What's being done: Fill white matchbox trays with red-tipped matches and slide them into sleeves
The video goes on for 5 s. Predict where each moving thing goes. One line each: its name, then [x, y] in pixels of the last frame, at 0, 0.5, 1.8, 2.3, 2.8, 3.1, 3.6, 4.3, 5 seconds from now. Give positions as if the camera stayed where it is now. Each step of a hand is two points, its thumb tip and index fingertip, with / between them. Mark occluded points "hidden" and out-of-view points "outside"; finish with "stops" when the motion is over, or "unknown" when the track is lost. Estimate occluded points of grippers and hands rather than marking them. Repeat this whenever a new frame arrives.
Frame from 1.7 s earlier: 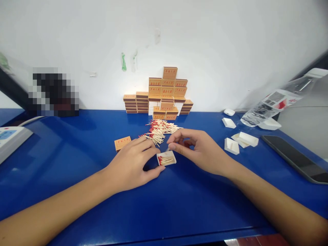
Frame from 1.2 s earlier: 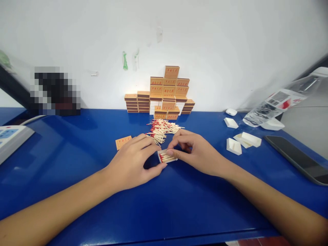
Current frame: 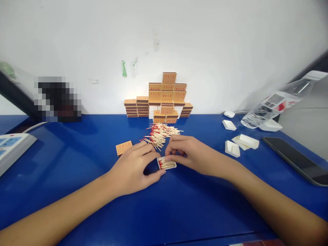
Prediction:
white matchbox tray: [167, 163] [173, 177] [165, 159] [166, 158] stops
left hand: [164, 170]/[162, 161] [170, 185]/[169, 173] [163, 164]/[160, 156] [163, 164]/[161, 156] [164, 165]/[161, 156] [164, 166]/[162, 157] stops
right hand: [167, 154]/[171, 159] [159, 145]/[160, 143] [177, 142]/[179, 145] [173, 154]/[171, 156] [174, 157]/[174, 158] [174, 157]/[176, 160] [176, 159]/[176, 162] [176, 160]/[176, 163] [176, 158]/[179, 161]

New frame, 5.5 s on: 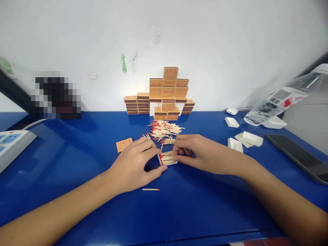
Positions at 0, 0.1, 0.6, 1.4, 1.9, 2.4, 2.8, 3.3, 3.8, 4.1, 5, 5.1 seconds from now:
white matchbox tray: [168, 159] [168, 158] [168, 159] [164, 146] [164, 149] [166, 150] [166, 149] [165, 149] [165, 148] [156, 138] [169, 160] [169, 161]
red-tipped match: [151, 189] [151, 189] [151, 189] [151, 189] [158, 168] [167, 140] [163, 143] hidden hidden hidden hidden hidden
red-tipped match: hidden hidden hidden hidden hidden hidden hidden hidden hidden [162, 149] [168, 147] [168, 147]
left hand: [166, 165]/[164, 156] [166, 165]/[164, 156] [165, 166]/[164, 156] [160, 152]/[159, 142] [160, 154]/[159, 144] [162, 156]/[161, 146] [162, 156]/[161, 146] [162, 156]/[161, 146] [162, 155]/[161, 144] [155, 142]/[152, 134] [166, 167]/[166, 156] [166, 168]/[166, 157]
right hand: [176, 157]/[180, 159] [176, 154]/[180, 157] [174, 153]/[177, 156] [152, 200]/[151, 189] [162, 169]/[160, 169] [170, 139]/[170, 142] [170, 141]/[169, 144] [174, 138]/[175, 142] [170, 143]/[170, 144] [170, 144]/[165, 145] [174, 146]/[173, 149] [176, 146]/[174, 148]

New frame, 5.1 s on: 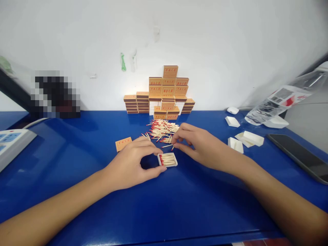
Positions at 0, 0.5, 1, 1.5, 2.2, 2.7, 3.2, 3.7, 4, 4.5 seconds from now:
white matchbox tray: [168, 160] [167, 162] [167, 163] [167, 161] [166, 161] [164, 159] [164, 158] [163, 154] [163, 155] [163, 157]
red-tipped match: [167, 146] [164, 157] hidden hidden hidden hidden hidden hidden hidden hidden
small bunch of red-tipped matches: hidden hidden hidden hidden [165, 142] [165, 143] [163, 145] [162, 150] hidden hidden
left hand: [165, 168]/[165, 157] [163, 168]/[162, 160] [163, 170]/[163, 160] [163, 169]/[161, 160] [163, 167]/[160, 159] [162, 165]/[159, 158] [162, 164]/[159, 156] [161, 160]/[157, 153] [160, 161]/[157, 154] [162, 163]/[159, 154]
right hand: [175, 146]/[173, 147] [170, 154]/[172, 158] [171, 146]/[171, 148] [171, 145]/[173, 149] [172, 140]/[167, 141] [170, 141]/[170, 144] [164, 147]/[167, 147] [162, 148]/[167, 149] [167, 148]/[167, 149] [167, 153]/[165, 155]

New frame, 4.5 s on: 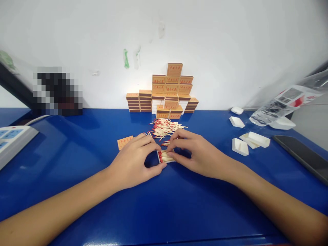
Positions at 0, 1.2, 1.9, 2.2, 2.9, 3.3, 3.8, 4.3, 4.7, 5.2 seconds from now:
white matchbox tray: [166, 156] [170, 162] [170, 160] [169, 160] [168, 160] [171, 162] [169, 159] [170, 161] [168, 158] [167, 157]
red-tipped match: hidden [169, 145] [169, 155] hidden hidden hidden hidden hidden hidden hidden
red-tipped match: hidden hidden hidden [167, 144] [167, 157] hidden hidden hidden hidden hidden
red-tipped match: hidden hidden hidden hidden hidden [166, 143] [167, 155] hidden hidden hidden
red-tipped match: hidden hidden hidden hidden hidden hidden hidden [167, 143] [168, 146] [165, 154]
right hand: [171, 152]/[168, 154] [176, 144]/[179, 148] [173, 155]/[175, 159] [172, 145]/[173, 146] [173, 160]/[176, 165] [173, 145]/[170, 145] [173, 154]/[177, 157] [174, 145]/[172, 146] [174, 144]/[176, 147] [173, 157]/[171, 161]

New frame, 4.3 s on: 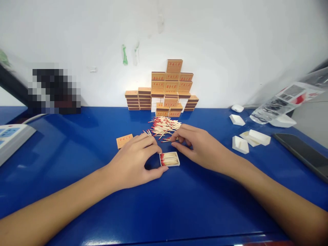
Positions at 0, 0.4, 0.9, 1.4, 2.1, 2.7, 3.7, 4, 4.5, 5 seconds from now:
white matchbox tray: [170, 159] [167, 156] [167, 155] [167, 155] [165, 151] [166, 148] [170, 139] [171, 139] hidden hidden
orange matchbox sleeve: [125, 141] [125, 141] [125, 141] [125, 141] [125, 141] [127, 141] [151, 141] [155, 139] [156, 131] [144, 114]
red-tipped match: [166, 141] [167, 144] [164, 153] hidden hidden hidden hidden hidden hidden hidden
left hand: [165, 166]/[161, 158] [165, 163]/[160, 155] [165, 162]/[159, 153] [164, 162]/[159, 153] [163, 160]/[159, 150] [123, 147]/[118, 142] [148, 151]/[150, 138] [152, 152]/[153, 136] [156, 142]/[153, 128] [141, 120]/[139, 106]
right hand: [174, 144]/[172, 144] [173, 142]/[175, 145] [173, 156]/[171, 159] [174, 147]/[171, 151] [172, 159]/[168, 148] [172, 156]/[172, 147] [177, 146]/[173, 134] [175, 147]/[170, 134] [168, 151]/[161, 121] [167, 153]/[162, 124]

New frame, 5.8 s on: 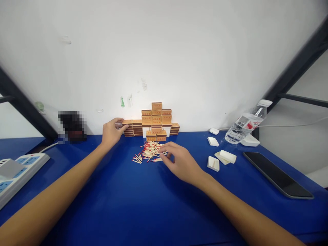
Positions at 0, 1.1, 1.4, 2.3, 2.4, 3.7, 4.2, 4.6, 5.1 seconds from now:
white matchbox tray: [214, 163] [214, 163] [214, 163] [214, 163] [188, 184] [149, 174] stops
left hand: [128, 125]/[125, 121] [126, 151]/[127, 150] [127, 152]/[127, 150] [136, 163]/[138, 160] [137, 164]/[139, 161] [144, 180]/[144, 172] stops
right hand: [162, 155]/[158, 156] [178, 126]/[181, 125] [188, 137]/[192, 137] [178, 169]/[177, 164] [181, 176]/[181, 171] [159, 161]/[163, 164] stops

